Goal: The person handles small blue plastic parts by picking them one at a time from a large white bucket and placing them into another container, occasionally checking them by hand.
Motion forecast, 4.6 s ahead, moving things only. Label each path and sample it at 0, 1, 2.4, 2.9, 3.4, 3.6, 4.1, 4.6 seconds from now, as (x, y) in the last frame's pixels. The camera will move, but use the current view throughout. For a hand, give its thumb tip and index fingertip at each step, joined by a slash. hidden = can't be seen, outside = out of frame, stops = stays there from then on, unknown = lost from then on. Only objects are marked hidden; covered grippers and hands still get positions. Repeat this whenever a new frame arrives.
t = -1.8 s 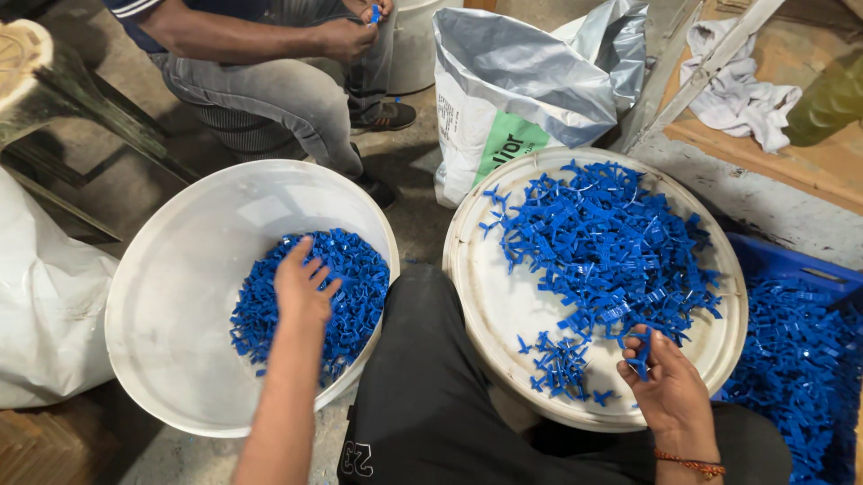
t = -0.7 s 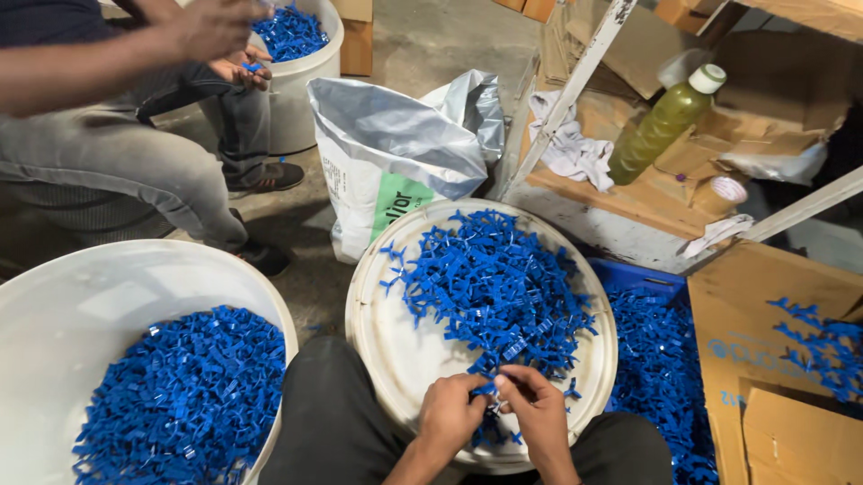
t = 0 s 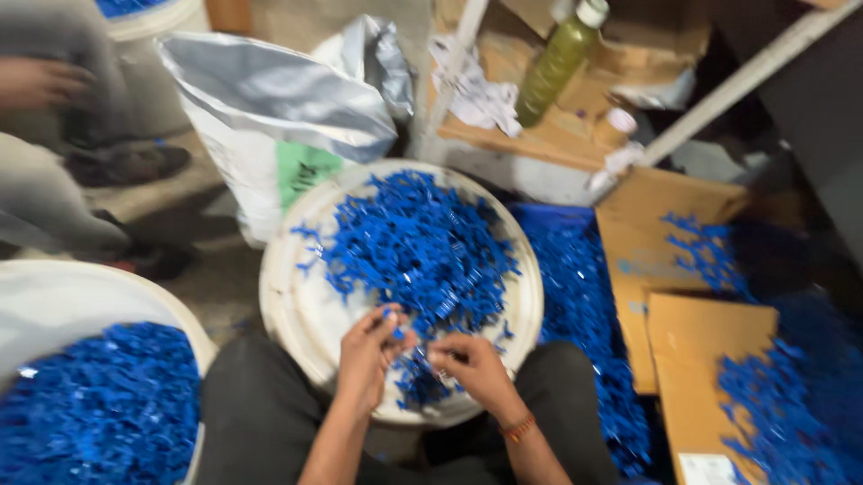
handful of blue plastic parts: (395, 327) (370, 332) (374, 338) (371, 349) (392, 354) (388, 357) (386, 361) (384, 364)
left hand: (391, 319)/(396, 310) (370, 301)/(370, 316) (369, 317)/(377, 325) (367, 326)/(375, 326) (389, 328)/(396, 329) (385, 322)/(391, 339) (396, 326)/(388, 333) (396, 325)/(387, 336)
right hand: (436, 353)/(434, 348) (472, 286)/(477, 273) (428, 367)/(438, 375) (429, 369)/(432, 356) (417, 357)/(408, 323) (430, 338)/(423, 315) (451, 320)/(467, 287) (460, 315)/(472, 302)

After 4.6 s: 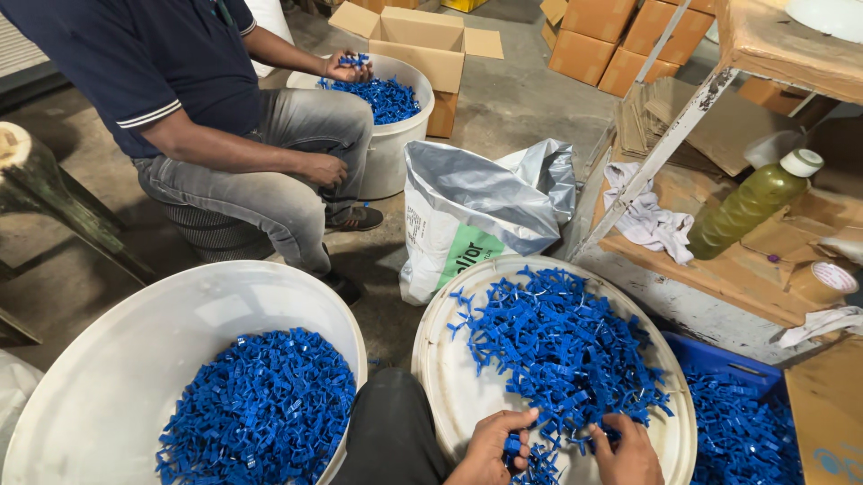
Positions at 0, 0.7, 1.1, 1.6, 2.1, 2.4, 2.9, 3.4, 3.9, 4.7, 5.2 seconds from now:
handful of blue plastic parts: (512, 447) (508, 445) (511, 433) (521, 439) (539, 415) (530, 424) (538, 437) (551, 449) (505, 431) (521, 440) (517, 434)
left hand: (533, 413)/(521, 421) (531, 411)/(518, 421) (520, 399)/(519, 413) (534, 406)/(532, 419) (562, 410)/(562, 416) (552, 419)/(543, 423) (566, 443)/(550, 446) (569, 464)/(558, 450) (524, 397)/(520, 415) (529, 404)/(529, 422) (545, 426)/(540, 428)
right hand: (592, 430)/(607, 421) (600, 442)/(622, 426) (613, 431)/(622, 419) (635, 431)/(639, 416) (587, 443)/(595, 442) (557, 449)/(553, 440) (586, 432)/(577, 425) (571, 437)/(569, 433) (546, 458)/(544, 454) (598, 428)/(619, 414) (606, 428)/(625, 415)

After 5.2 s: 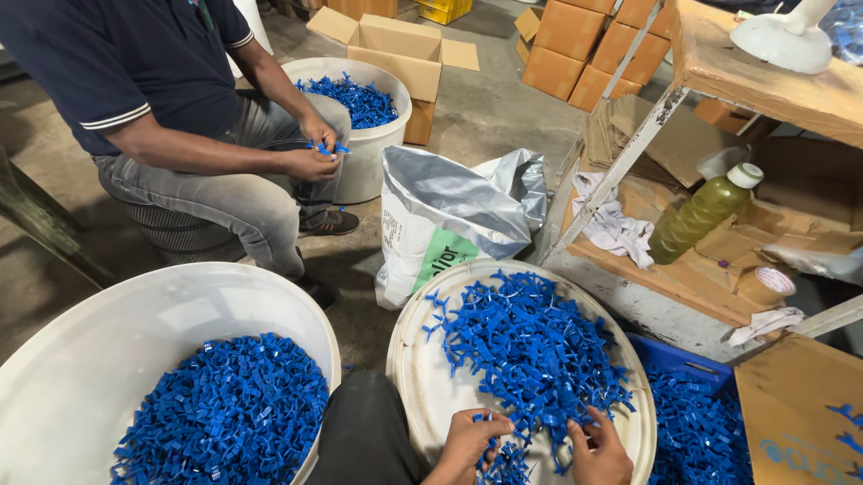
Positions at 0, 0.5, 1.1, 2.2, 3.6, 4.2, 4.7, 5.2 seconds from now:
handful of blue plastic parts: (483, 434) (481, 420) (492, 429) (495, 431) (517, 439) (495, 427) stops
left hand: (509, 425)/(505, 427) (512, 419)/(498, 413) (511, 428)/(496, 430) (505, 405)/(501, 406) (540, 452)/(543, 452) (505, 400)/(511, 404) (504, 397)/(501, 402) (503, 400)/(504, 408)
right hand: (570, 426)/(588, 412) (543, 432)/(539, 431) (519, 458)/(522, 458) (574, 433)/(584, 415) (554, 430)/(542, 430) (578, 442)/(568, 439) (524, 432)/(535, 442) (629, 389)/(624, 388)

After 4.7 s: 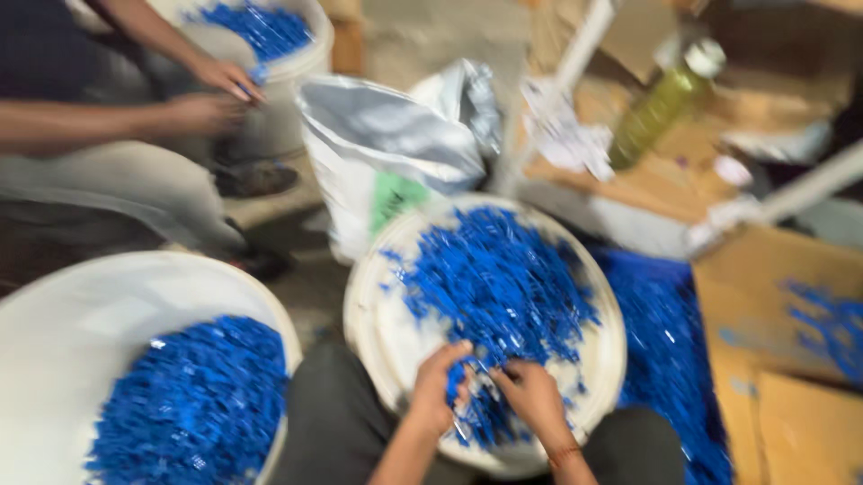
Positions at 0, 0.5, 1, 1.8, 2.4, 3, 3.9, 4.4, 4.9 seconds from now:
handful of blue plastic parts: (457, 377) (458, 379) (466, 380) (454, 367) (336, 367) (217, 430) hidden hidden hidden
small blue plastic part: hidden hidden hidden hidden (540, 383) (596, 357) (556, 377) (511, 382) hidden
left hand: (466, 346)/(464, 352) (466, 350)/(468, 357) (486, 360)/(487, 361) (476, 364)/(474, 364) (320, 330)/(339, 341) (211, 409)/(217, 416) (171, 393)/(158, 401) (493, 380)/(473, 357) (499, 376)/(501, 375)
right hand: (494, 374)/(507, 381) (591, 320)/(586, 320) (504, 391)/(504, 388) (506, 396)/(504, 395) (546, 369)/(540, 367) (610, 340)/(597, 336) (565, 362)/(559, 362) (526, 379)/(517, 377) (553, 369)/(539, 368)

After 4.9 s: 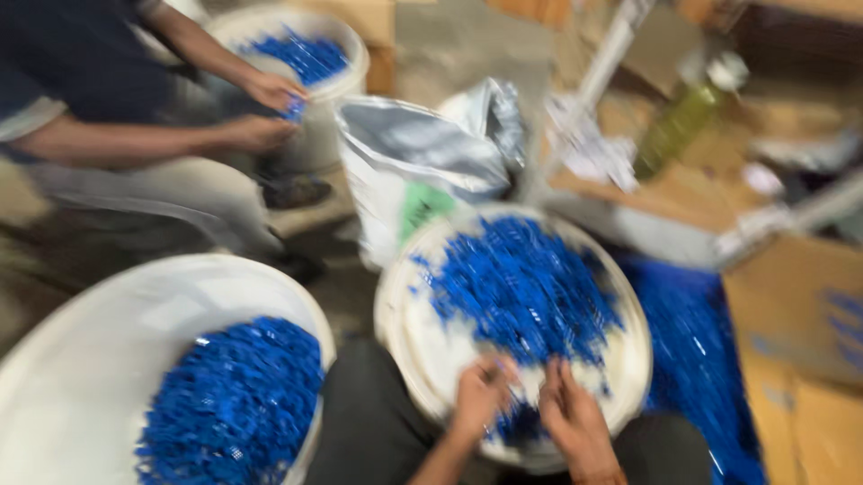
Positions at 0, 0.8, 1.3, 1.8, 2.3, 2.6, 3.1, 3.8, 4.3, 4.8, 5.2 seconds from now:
handful of blue plastic parts: hidden (482, 385) (488, 405) hidden hidden hidden hidden (491, 379) (499, 374) (512, 392) (512, 391)
small blue plastic part: hidden (591, 402) (585, 391) (521, 387) hidden hidden hidden hidden hidden hidden hidden
small blue plastic part: hidden hidden hidden hidden hidden hidden hidden (575, 379) (561, 375) (538, 382) hidden
left hand: (512, 368)/(513, 367) (480, 377)/(481, 359) (489, 387)/(492, 370) (517, 365)/(518, 374) (503, 351)/(505, 352) (534, 377)/(534, 390) (554, 399)/(551, 402) (497, 355)/(495, 363) (525, 374)/(518, 378) (537, 398)/(535, 399) (531, 401)/(524, 402)
right hand: (566, 364)/(552, 364) (600, 378)/(608, 379) (582, 381)/(582, 381) (531, 397)/(517, 391) (546, 385)/(534, 385) (569, 371)/(554, 363) (560, 374)/(555, 370) (582, 387)/(576, 368) (561, 384)/(560, 378) (551, 379)/(539, 370) (536, 384)/(540, 379)

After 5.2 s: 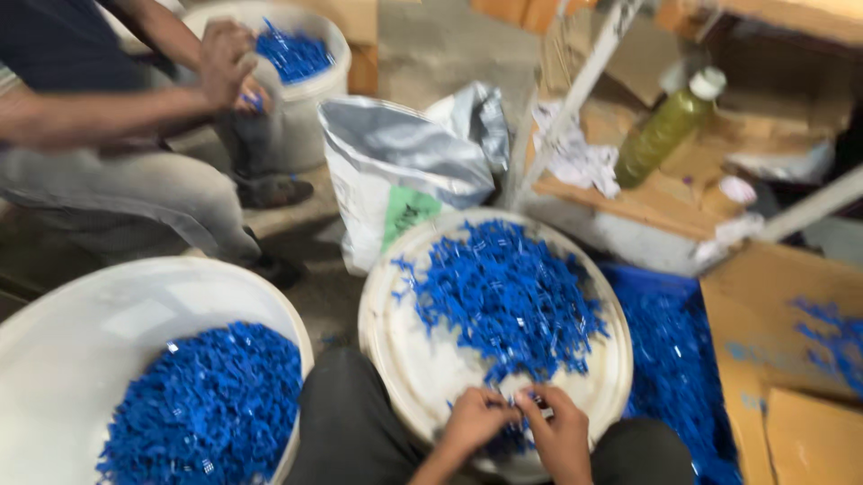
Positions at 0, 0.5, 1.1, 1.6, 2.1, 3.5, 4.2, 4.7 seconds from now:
handful of blue plastic parts: (498, 405) (498, 404) (466, 376) (474, 368) (464, 365) (468, 382) (465, 375) (463, 373)
small blue plastic part: hidden hidden hidden hidden hidden hidden (532, 364) (507, 391)
left hand: (517, 415)/(509, 416) (523, 414)/(519, 415) (470, 359)/(476, 358) (492, 355)/(497, 373) (486, 362)/(484, 376) (472, 357)/(478, 368) (475, 347)/(472, 365) (483, 355)/(485, 368)
right hand: (522, 398)/(526, 392) (529, 395)/(516, 393) (531, 331)/(542, 322) (513, 390)/(514, 381) (517, 388)/(512, 384) (539, 384)/(537, 383) (528, 367)/(533, 363) (516, 394)/(509, 383)

